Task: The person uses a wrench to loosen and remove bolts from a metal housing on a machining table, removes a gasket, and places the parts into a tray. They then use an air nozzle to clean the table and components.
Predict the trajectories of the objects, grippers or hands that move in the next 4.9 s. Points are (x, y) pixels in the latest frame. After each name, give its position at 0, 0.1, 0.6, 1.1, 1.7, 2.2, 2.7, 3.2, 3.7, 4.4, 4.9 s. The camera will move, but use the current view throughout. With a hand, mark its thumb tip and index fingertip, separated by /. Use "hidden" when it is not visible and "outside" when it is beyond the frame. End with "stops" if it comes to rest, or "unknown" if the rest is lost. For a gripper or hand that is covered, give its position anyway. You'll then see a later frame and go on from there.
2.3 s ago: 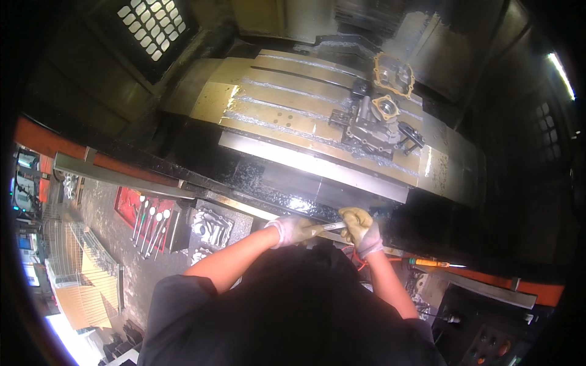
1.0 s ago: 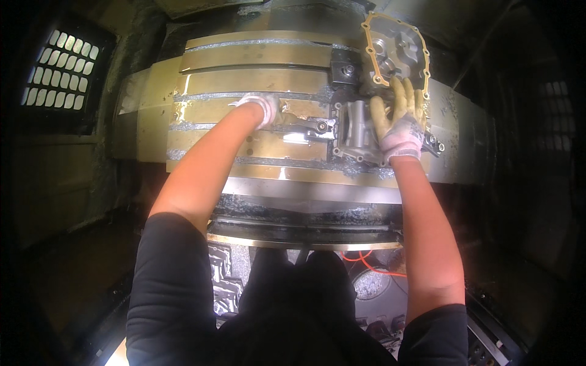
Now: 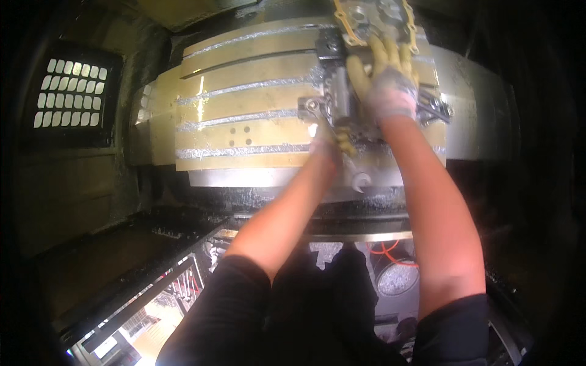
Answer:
steel combination wrench: (337, 146) (342, 152) (472, 209) (458, 153) (482, 163) (475, 99) (444, 77) (430, 66) (422, 56) (398, 25) (272, 44)
left hand: (322, 116)/(344, 127) (322, 120)/(344, 133) (414, 158)/(407, 168) (393, 115)/(409, 96) (394, 113)/(409, 93) (344, 29)/(318, 30) (328, 52)/(323, 48) (335, 46)/(326, 44) (345, 40)/(333, 42) (370, 23)/(365, 8) (266, 57)/(262, 56)
right hand: (357, 62)/(378, 37) (361, 70)/(382, 45) (392, 221)/(376, 215) (394, 134)/(372, 134) (472, 168)/(464, 170) (483, 111)/(479, 115) (444, 88)/(443, 92) (466, 69)/(455, 66) (400, 17)/(387, 19) (403, 42)/(401, 40) (411, 40)/(419, 53)

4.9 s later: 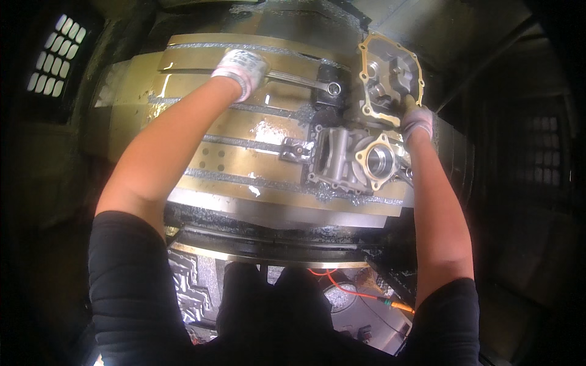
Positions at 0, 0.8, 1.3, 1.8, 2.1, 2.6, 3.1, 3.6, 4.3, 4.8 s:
steel combination wrench: (284, 79) (297, 101) (256, 137) (271, 139) stops
black slotted clamp block: (330, 89) (330, 89) (330, 89) (330, 89) (330, 89) (330, 89) (330, 89) (330, 89) (325, 91) (321, 102)
left hand: (259, 77)/(253, 73) (285, 119)/(272, 122) (255, 153)/(245, 164) (289, 155)/(285, 133) (297, 146)/(292, 132) (303, 160)/(313, 131) (378, 181)/(401, 160) (386, 182)/(408, 157) (312, 106)/(312, 79) (253, 156)/(244, 148)
right hand: (405, 96)/(406, 106) (408, 100)/(413, 109) (403, 96)/(409, 105) (421, 147)/(425, 154) (408, 163)/(411, 157) (394, 177)/(406, 172) (383, 116)/(386, 103) (405, 109)/(410, 94) (399, 92)/(405, 78) (398, 85)/(412, 70)

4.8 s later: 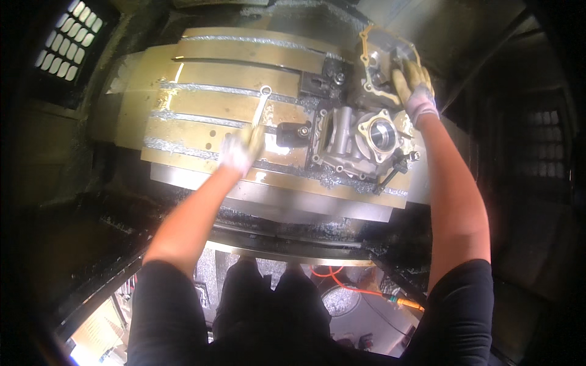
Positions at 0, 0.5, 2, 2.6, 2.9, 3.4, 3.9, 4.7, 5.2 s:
metal housing with round flanged bore: (359, 142) (364, 146) (356, 351) (346, 304) (339, 303) (342, 308) stops
open metal housing with tan gasket rim: (389, 66) (389, 66) (389, 66) (389, 66) (389, 66) (389, 66) (389, 66) (388, 67) (389, 140)
left hand: (256, 140)/(247, 133) (206, 279)/(202, 279) (339, 334)/(335, 322) (215, 283)/(209, 280) (239, 277)/(234, 275) (198, 251)/(197, 252) (206, 235)/(204, 237) (209, 320)/(212, 323) (225, 240)/(233, 226)
right hand: (394, 71)/(408, 58) (386, 127)/(385, 123) (359, 349)/(354, 341) (340, 304)/(339, 300) (338, 295)/(337, 292) (324, 306)/(319, 305) (321, 300)/(323, 300) (372, 95)/(383, 78) (417, 144)/(396, 156)

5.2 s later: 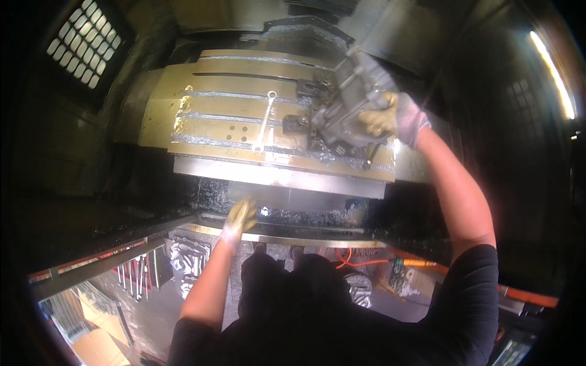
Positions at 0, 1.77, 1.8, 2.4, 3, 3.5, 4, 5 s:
open metal housing with tan gasket rim: (355, 99) (356, 220) (357, 223) (305, 216) (305, 204) (292, 218) stops
silver aluminium casting: (200, 294) (200, 294) (200, 294) (200, 294) (200, 294) (197, 297) (177, 327) (271, 329)
left hand: (243, 207)/(248, 203) (206, 222)/(206, 229) (194, 231)/(197, 240) (215, 360)/(222, 361) (215, 341)/(217, 344) (208, 301)/(211, 303) (189, 327)/(185, 321) (269, 306)/(275, 309)
right hand: (373, 96)/(362, 107) (345, 237)/(341, 230) (350, 237)/(349, 231) (313, 223)/(312, 224) (315, 213)/(318, 215) (307, 268)/(314, 270) (200, 328)/(198, 309) (332, 279)/(326, 277)

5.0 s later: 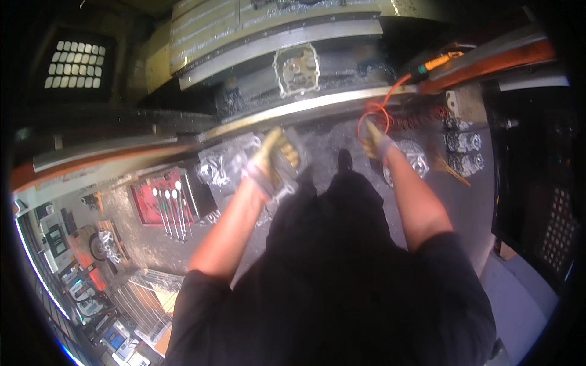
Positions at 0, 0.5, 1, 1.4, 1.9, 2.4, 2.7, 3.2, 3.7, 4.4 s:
silver aluminium casting: (282, 167) (295, 159) (258, 192) (231, 195) (234, 204) (227, 244) (235, 260) (238, 258) (235, 250) (256, 265)
orange air blow gun with hose: (440, 61) (440, 61) (431, 35) (259, 172) (268, 158) (313, 112) (343, 90) (348, 61) (330, 20) outside
left hand: (271, 133)/(284, 142) (275, 150)/(287, 154) (243, 179)/(255, 176) (253, 162)/(264, 162) (215, 197)/(233, 194) (217, 232)/(221, 237) (223, 253)/(228, 255) (223, 259)/(229, 257) (218, 261)/(222, 253) (242, 285)/(244, 276)
right hand: (362, 124)/(359, 133) (346, 108)/(337, 117) (404, 35)/(398, 36) (282, 172)/(285, 159) (283, 171)/(293, 143) (314, 122)/(327, 114) (338, 91)/(342, 95) (342, 64)/(344, 70) (332, 31)/(332, 41) outside

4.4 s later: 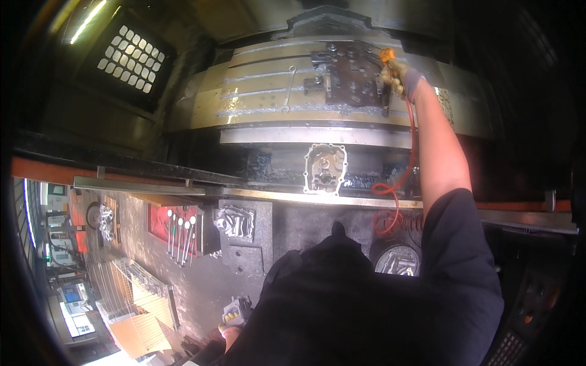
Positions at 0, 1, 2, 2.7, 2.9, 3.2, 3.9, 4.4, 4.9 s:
silver aluminium casting: (237, 312) (227, 303) (227, 303) (227, 295) (230, 299) (235, 307) (235, 303) (229, 298) (230, 293)
orange air blow gun with hose: (388, 59) (335, 160) (381, 196) (397, 165) (393, 160) (389, 134) (385, 165) (373, 207) (386, 188)
left hand: (219, 322)/(223, 316) (212, 312)/(217, 306) (210, 306)/(215, 300) (207, 300)/(211, 294) (211, 306)/(215, 300) (217, 314)/(221, 307) (218, 311)/(222, 305) (213, 302)/(218, 296) (214, 297)/(219, 291)
right hand: (390, 59)/(384, 74) (333, 164)/(330, 171) (372, 204)/(368, 204) (392, 177)/(387, 178) (393, 173)/(386, 173) (389, 146)/(383, 151) (381, 178)/(377, 180) (367, 222)/(365, 219) (381, 205)/(371, 204)

